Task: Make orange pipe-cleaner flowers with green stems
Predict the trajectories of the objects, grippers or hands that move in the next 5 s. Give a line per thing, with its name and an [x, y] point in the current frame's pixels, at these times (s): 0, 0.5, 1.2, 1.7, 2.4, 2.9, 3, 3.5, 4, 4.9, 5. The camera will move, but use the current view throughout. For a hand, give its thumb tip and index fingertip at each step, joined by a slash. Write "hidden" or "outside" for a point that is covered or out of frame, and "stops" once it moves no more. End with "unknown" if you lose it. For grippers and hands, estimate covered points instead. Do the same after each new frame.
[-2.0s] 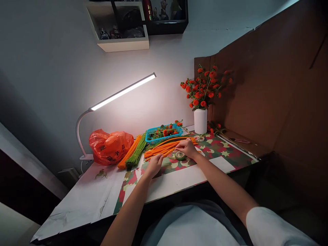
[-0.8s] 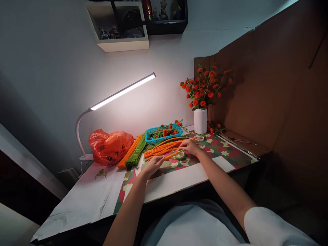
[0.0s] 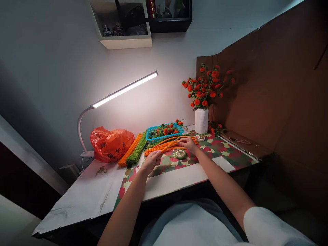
twisted orange pipe cleaner: [168, 148] [172, 155] [168, 146] [172, 150] [169, 146] [169, 147] [170, 147] [171, 148] [170, 151] stops
left hand: [162, 151]/[157, 156] [167, 158]/[162, 164] [163, 150]/[158, 155] [166, 154]/[164, 160] [163, 150]/[158, 156] [164, 152]/[159, 157] [164, 152]/[159, 158] [166, 152]/[160, 158] [167, 152]/[164, 158] [168, 155]/[165, 160] [166, 153]/[162, 159]
right hand: [177, 143]/[176, 144] [178, 150]/[180, 150] [176, 142]/[176, 143] [181, 146]/[180, 145] [177, 142]/[177, 142] [177, 143]/[176, 140] [177, 143]/[177, 141] [176, 142]/[178, 143] [171, 148]/[171, 150] [176, 149]/[173, 152] [175, 148]/[173, 150]

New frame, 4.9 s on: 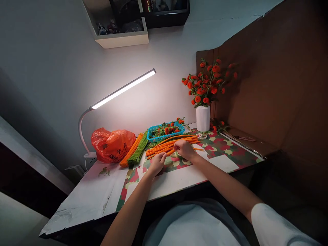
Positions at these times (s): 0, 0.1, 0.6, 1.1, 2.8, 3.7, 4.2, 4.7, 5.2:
twisted orange pipe cleaner: [170, 152] [170, 151] [173, 151] [174, 157] [175, 156] [172, 154] [170, 150] [179, 157] [177, 151]
left hand: [169, 154]/[166, 160] [168, 152]/[164, 159] [167, 154]/[163, 160] [170, 158]/[168, 165] [169, 158]/[165, 164] [169, 155]/[166, 162] [165, 153]/[166, 158] [172, 159]/[175, 159] [169, 156]/[171, 153]
right hand: [177, 148]/[175, 151] [176, 147]/[174, 150] [178, 151]/[179, 146] [180, 156]/[181, 149] [180, 154]/[181, 148] [178, 149]/[173, 148] [178, 146]/[174, 146] [187, 156]/[182, 148] [183, 156]/[181, 155]

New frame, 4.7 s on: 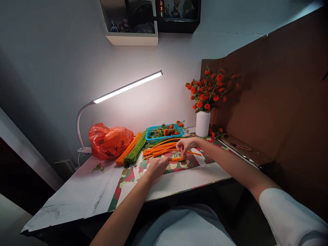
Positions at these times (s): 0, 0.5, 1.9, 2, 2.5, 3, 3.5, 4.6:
twisted orange pipe cleaner: [176, 159] [175, 154] [178, 168] [178, 170] [169, 151] [167, 157] [163, 152] [166, 155]
left hand: [170, 161]/[172, 162] [166, 157]/[169, 155] [168, 168]/[168, 175] [168, 170]/[169, 178] [164, 151]/[165, 146] [164, 154]/[166, 153] [165, 153]/[165, 154] [167, 157]/[168, 155]
right hand: [185, 159]/[181, 150] [181, 158]/[179, 158] [187, 169]/[196, 168] [188, 172]/[198, 169] [178, 153]/[180, 161] [167, 152]/[166, 160] [162, 154]/[164, 161] [166, 154]/[166, 160]

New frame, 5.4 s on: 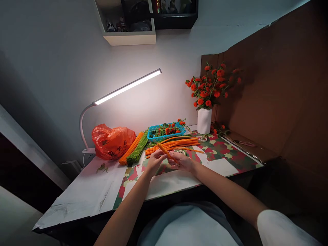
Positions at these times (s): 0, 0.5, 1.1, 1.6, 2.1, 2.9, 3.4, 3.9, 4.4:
left hand: [168, 155]/[169, 154] [168, 155]/[169, 154] [169, 155]/[169, 155] [168, 155]/[168, 155] [168, 155]/[168, 156] [166, 154]/[166, 153] [168, 155]/[168, 156] [168, 154]/[168, 156] [158, 148]/[160, 145]

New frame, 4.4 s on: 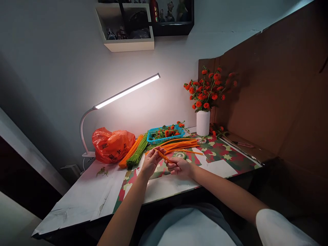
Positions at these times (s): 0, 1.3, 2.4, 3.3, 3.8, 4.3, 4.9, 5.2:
twisted orange pipe cleaner: [165, 157] [159, 149] [159, 147] [158, 149] [154, 153] [154, 157] [154, 151] [158, 157]
left hand: [158, 150]/[159, 147] [158, 146]/[160, 144] [158, 145]/[159, 143] [161, 148]/[159, 149] [141, 144]/[150, 143] [143, 148]/[143, 156] [144, 139]/[149, 144] [145, 137]/[147, 150]
right hand: [166, 159]/[167, 163] [160, 148]/[163, 152] [162, 152]/[162, 156] [163, 155]/[163, 156] [158, 157]/[161, 161] [156, 162]/[157, 165] [159, 154]/[159, 160] [159, 158]/[162, 161]

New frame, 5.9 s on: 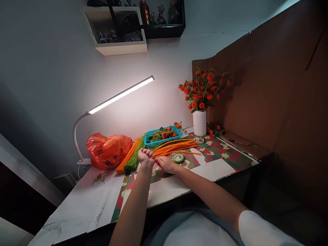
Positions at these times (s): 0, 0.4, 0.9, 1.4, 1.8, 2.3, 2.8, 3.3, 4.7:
twisted orange pipe cleaner: [155, 159] [155, 160] [153, 161] [156, 157] [156, 156] [155, 154] [154, 154] [163, 151] [158, 154]
left hand: [144, 148]/[144, 155] [143, 150]/[143, 156] [144, 154]/[142, 159] [147, 148]/[146, 153] [148, 147]/[149, 150] [148, 146]/[150, 148] [148, 146]/[150, 146] [160, 147]/[163, 149] [155, 146]/[158, 147]
right hand: [156, 159]/[158, 165] [157, 163]/[158, 163] [158, 164]/[157, 165] [159, 158]/[160, 162] [159, 157]/[158, 162] [159, 156]/[157, 161] [159, 156]/[158, 163] [164, 152]/[161, 157] [160, 155]/[160, 159]

